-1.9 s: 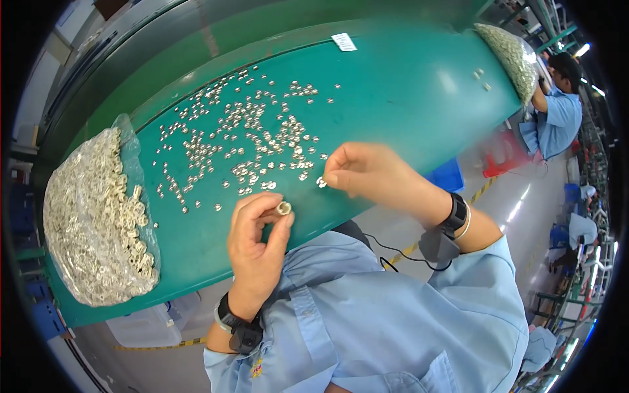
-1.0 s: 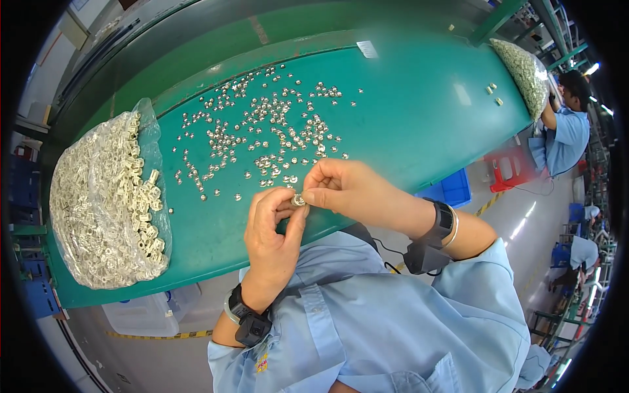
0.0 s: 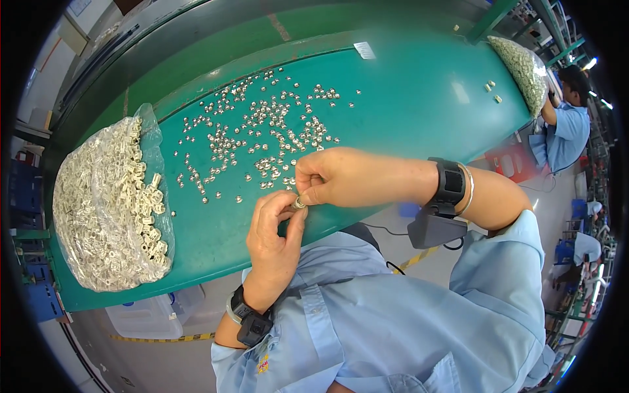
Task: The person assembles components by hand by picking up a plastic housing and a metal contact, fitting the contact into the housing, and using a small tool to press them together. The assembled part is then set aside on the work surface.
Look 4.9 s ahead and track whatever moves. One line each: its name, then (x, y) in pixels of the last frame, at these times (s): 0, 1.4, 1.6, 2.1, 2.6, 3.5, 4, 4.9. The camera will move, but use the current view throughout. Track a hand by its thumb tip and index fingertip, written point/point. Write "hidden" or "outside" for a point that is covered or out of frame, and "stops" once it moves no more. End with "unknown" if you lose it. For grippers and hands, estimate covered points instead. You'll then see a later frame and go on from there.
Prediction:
cream plastic housing: (300, 203) (299, 203) (299, 203) (295, 209) (283, 84) (319, 12) stops
left hand: (303, 210)/(293, 193) (302, 212)/(290, 194) (301, 212)/(289, 196) (296, 225)/(269, 196) (263, 215)/(231, 177) (144, 152)/(142, 140) (126, 168)/(120, 155) (156, 218)/(146, 210)
right hand: (303, 201)/(310, 198) (307, 196)/(310, 195) (304, 197)/(310, 194) (307, 213)/(302, 200) (284, 103)/(280, 91) (322, 37)/(314, 23) (369, 141)/(363, 136) (386, 129)/(382, 127)

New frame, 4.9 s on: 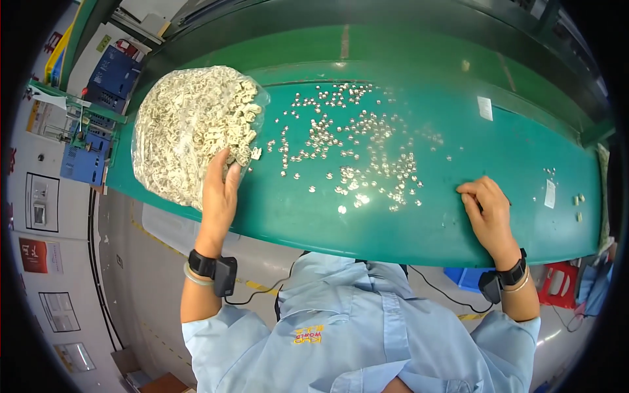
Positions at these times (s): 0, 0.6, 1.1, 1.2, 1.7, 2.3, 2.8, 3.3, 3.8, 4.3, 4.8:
pile of small metal contacts: (364, 145) (364, 145) (364, 145) (364, 145) (364, 145) (364, 145) (364, 145) (373, 161) (380, 157) (377, 157) (402, 135)
cream plastic housing: hidden hidden hidden hidden (305, 147) (285, 140) hidden hidden hidden hidden hidden
left hand: (234, 163)/(229, 151) (235, 129)/(226, 111) (275, 209)/(253, 174) (279, 202)/(258, 167) (308, 192)/(302, 155) (249, 139)/(248, 127) (230, 139)/(230, 125) (305, 166)/(295, 131) (336, 140)/(321, 105) (367, 142)/(361, 110) (300, 157)/(294, 129)
right hand: (468, 195)/(465, 191) (474, 197)/(471, 192) (343, 115)/(324, 107) (318, 105)/(298, 97) (327, 147)/(311, 136) (293, 153)/(292, 136) (324, 152)/(321, 143) (327, 118)/(317, 103) (423, 148)/(412, 127) (402, 171)/(395, 145) (345, 162)/(341, 152)

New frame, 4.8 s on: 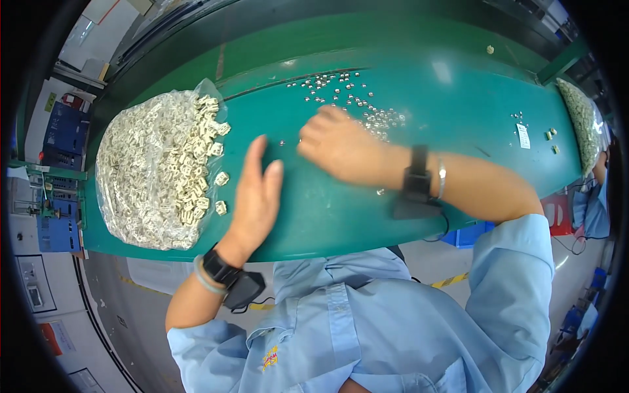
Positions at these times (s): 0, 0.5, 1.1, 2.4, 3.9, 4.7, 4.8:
cream plastic housing: (221, 207) (221, 207) (234, 194) (337, 184) (332, 200) (342, 206) (342, 205)
pile of small metal contacts: (369, 118) (360, 113) (350, 121) (367, 125) stops
left hand: (273, 165)/(259, 139) (213, 207)/(209, 184) (230, 204)/(230, 187) (329, 190)/(342, 177) (336, 211)/(333, 192) (339, 211)/(342, 201) (338, 211)/(341, 201)
right hand: (319, 160)/(312, 150) (276, 161)/(273, 153) (373, 138)/(367, 121) (427, 157)/(426, 148) (427, 177)/(420, 155) (409, 244)/(406, 232) (409, 244)/(406, 235)

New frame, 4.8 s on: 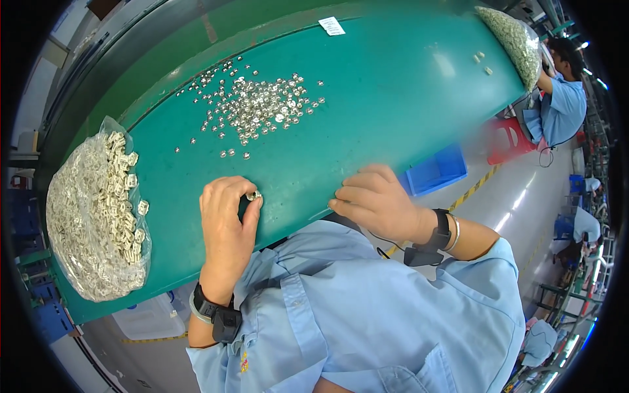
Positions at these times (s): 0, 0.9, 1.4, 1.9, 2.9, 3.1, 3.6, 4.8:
small metal contact: hidden (274, 210) (266, 226) (268, 229) (262, 194) (263, 193) (267, 190) hidden
left hand: (256, 203)/(252, 191) (256, 220)/(253, 212) (259, 230)/(265, 232) (259, 232)/(266, 233) (252, 211)/(243, 186) (257, 209)/(247, 188) (267, 204)/(248, 184) (255, 204)/(243, 186)
right hand: (346, 212)/(335, 203) (283, 207)/(280, 204) (279, 232)/(264, 219) (281, 235)/(264, 223) (274, 198)/(261, 187) (276, 198)/(263, 187) (278, 196)/(266, 184) unknown

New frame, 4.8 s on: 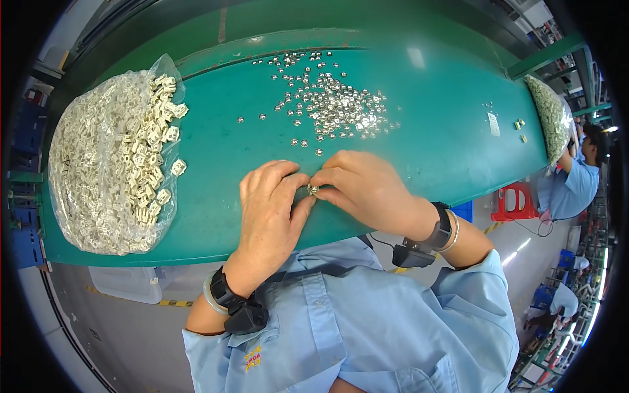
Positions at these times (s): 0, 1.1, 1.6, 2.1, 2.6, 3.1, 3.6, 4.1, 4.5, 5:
cream plastic housing: (313, 190) (312, 190) (313, 189) (299, 194) (330, 68) (346, 13) (370, 15) stops
cream plastic housing: hidden hidden hidden hidden hidden (180, 112) (244, 196) (283, 191) (304, 191) (302, 193)
small metal contact: hidden hidden hidden hidden hidden hidden (318, 156) (334, 194) (330, 199) (326, 207)
left hand: (307, 200)/(304, 179) (306, 201)/(305, 181) (305, 202)/(305, 184) (294, 210)/(292, 185) (195, 191)/(195, 172) (176, 121)/(176, 109) (245, 206)/(240, 182) (293, 204)/(284, 185) (306, 203)/(303, 182) (298, 206)/(297, 184)

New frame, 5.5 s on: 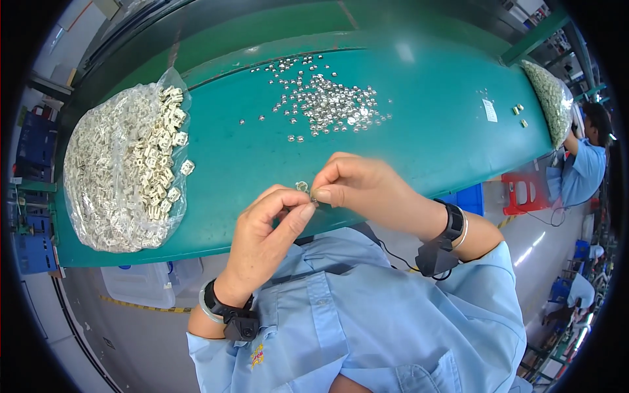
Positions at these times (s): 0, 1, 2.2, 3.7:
small metal contact: (314, 202) (309, 210) (312, 186) (303, 182)
left hand: (305, 208)/(308, 205) (300, 208)/(305, 211) (306, 201)/(294, 177) unknown
right hand: (319, 194)/(318, 196) (318, 218)/(311, 202) (321, 192)/(319, 179) (314, 190)/(307, 178)

